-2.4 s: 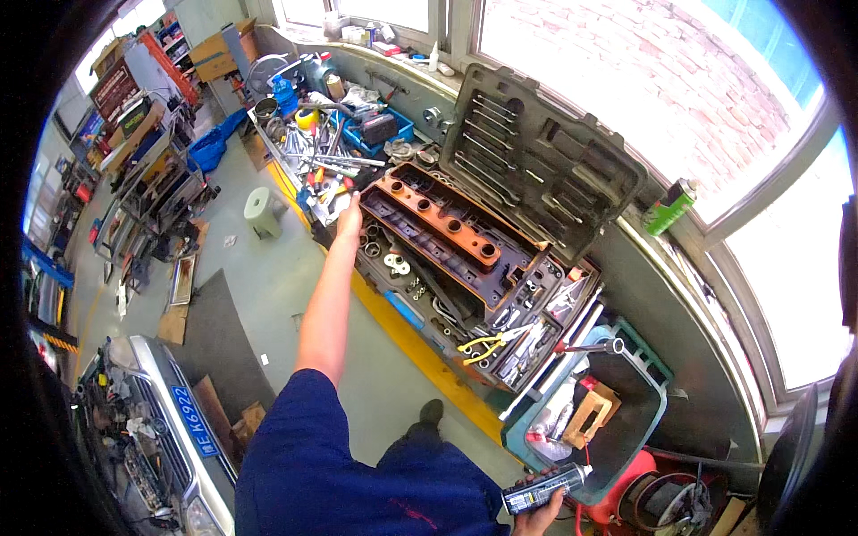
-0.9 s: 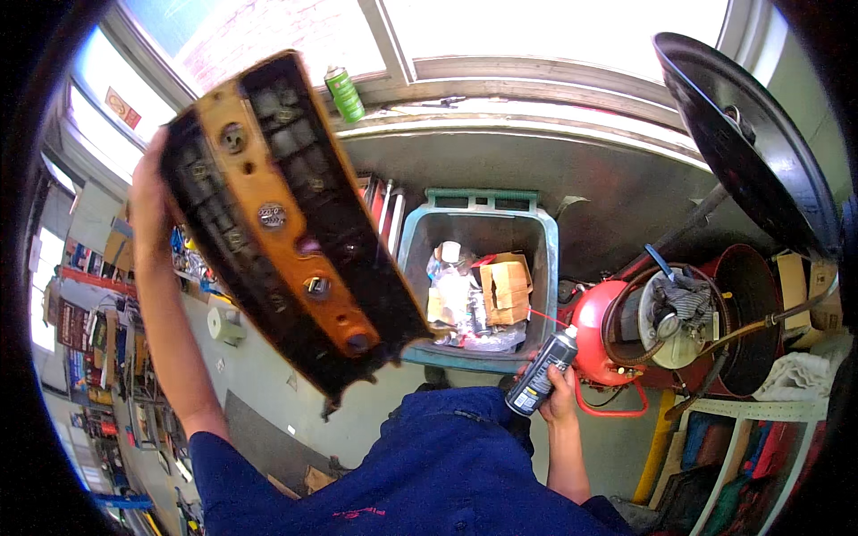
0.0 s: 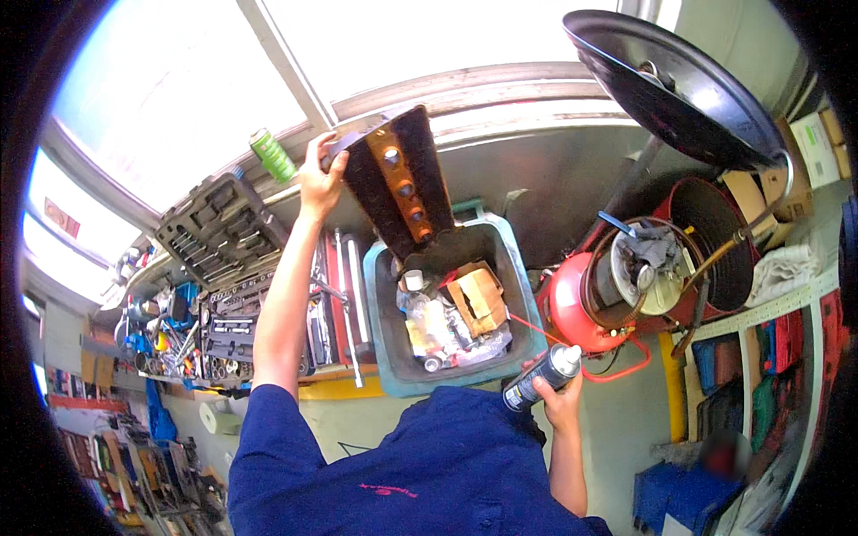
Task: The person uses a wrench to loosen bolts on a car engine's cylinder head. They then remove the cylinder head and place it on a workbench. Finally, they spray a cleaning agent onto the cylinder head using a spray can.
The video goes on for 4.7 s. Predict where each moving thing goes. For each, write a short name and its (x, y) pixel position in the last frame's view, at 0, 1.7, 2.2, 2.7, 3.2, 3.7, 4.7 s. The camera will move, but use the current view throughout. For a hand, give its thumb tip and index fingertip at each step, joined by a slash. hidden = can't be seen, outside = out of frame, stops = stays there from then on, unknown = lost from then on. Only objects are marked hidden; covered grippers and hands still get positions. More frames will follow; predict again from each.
black spray can with red straw: (540, 379) (401, 190) (403, 185) (396, 189) (380, 199) (377, 207) (385, 220)
right hand: (534, 379)/(553, 351) (389, 196)/(393, 152) (392, 190)/(395, 147) (387, 192)/(391, 152) (371, 205)/(369, 162) (367, 212)/(364, 170) (375, 225)/(371, 186)

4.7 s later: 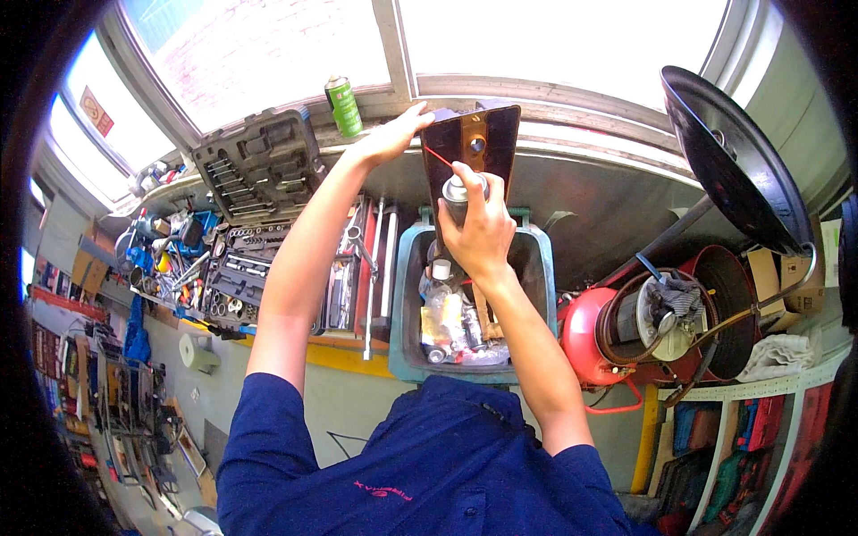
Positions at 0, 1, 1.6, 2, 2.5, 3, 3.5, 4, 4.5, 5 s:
black spray can with red straw: (460, 202) (460, 218) (458, 222) (456, 229) (458, 239) (458, 246) (458, 250) (459, 256) (460, 262) (459, 268)
right hand: (446, 204)/(459, 166) (448, 219)/(462, 184) (448, 224)/(460, 190) (448, 232)/(459, 198) (449, 241)/(460, 208) (450, 248)/(460, 216) (450, 254)/(460, 222) (451, 260)/(460, 229) (453, 267)/(461, 237) (452, 275)/(459, 242)

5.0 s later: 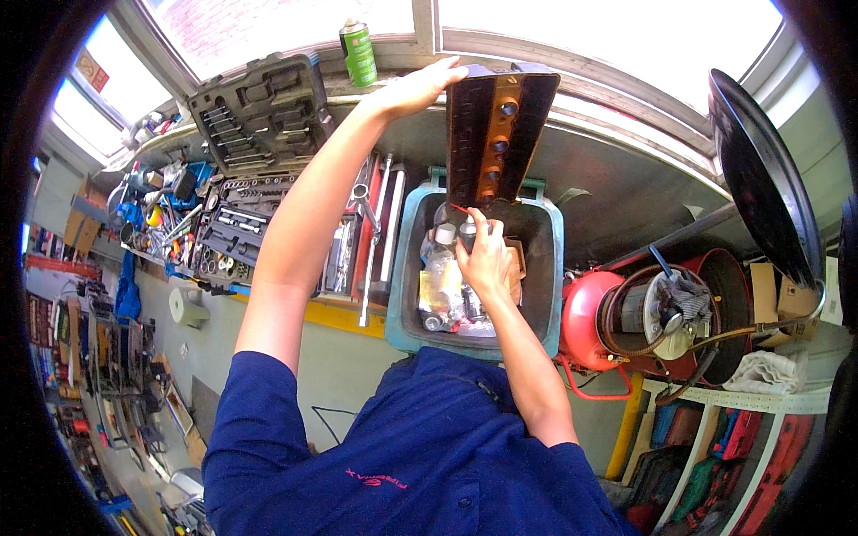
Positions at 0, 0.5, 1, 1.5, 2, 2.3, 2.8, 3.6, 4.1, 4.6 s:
black spray can with red straw: (471, 237) (470, 242) (484, 254) (535, 157) (528, 145) (530, 146) (527, 153) (520, 169) (515, 182) (510, 191)
right hand: (462, 244)/(474, 210) (460, 250)/(471, 217) (466, 258)/(490, 223) (516, 153)/(549, 116) (508, 142)/(539, 104) (509, 141)/(540, 105) (508, 149)/(539, 113) (505, 166)/(532, 131) (501, 180)/(525, 146) (498, 190)/(520, 157)

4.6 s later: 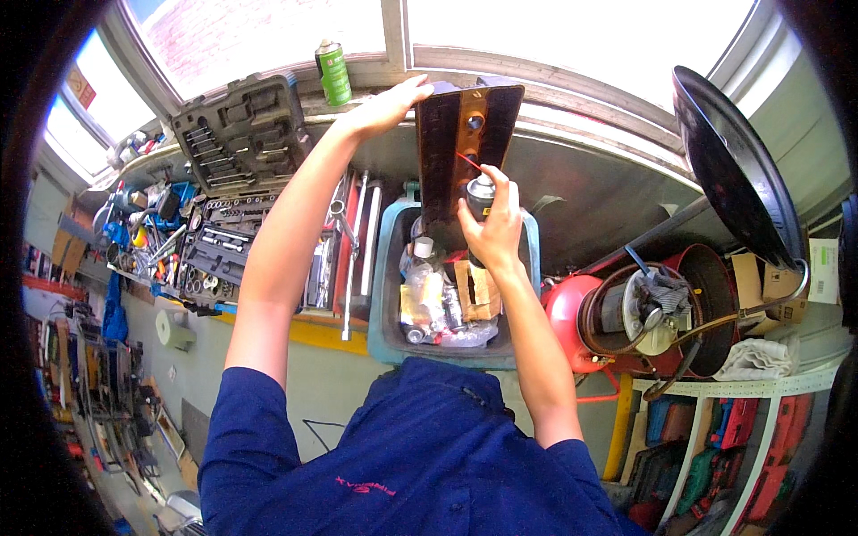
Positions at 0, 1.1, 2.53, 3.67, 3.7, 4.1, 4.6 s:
black spray can with red straw: (480, 201) (473, 226) (468, 245) (526, 166) (526, 164) (518, 162) (517, 170)
right hand: (468, 201)/(488, 168) (463, 226)/(480, 196) (457, 246)/(473, 219) (506, 164)/(541, 132) (505, 160)/(539, 128) (499, 157)/(529, 126) (500, 165)/(529, 134)

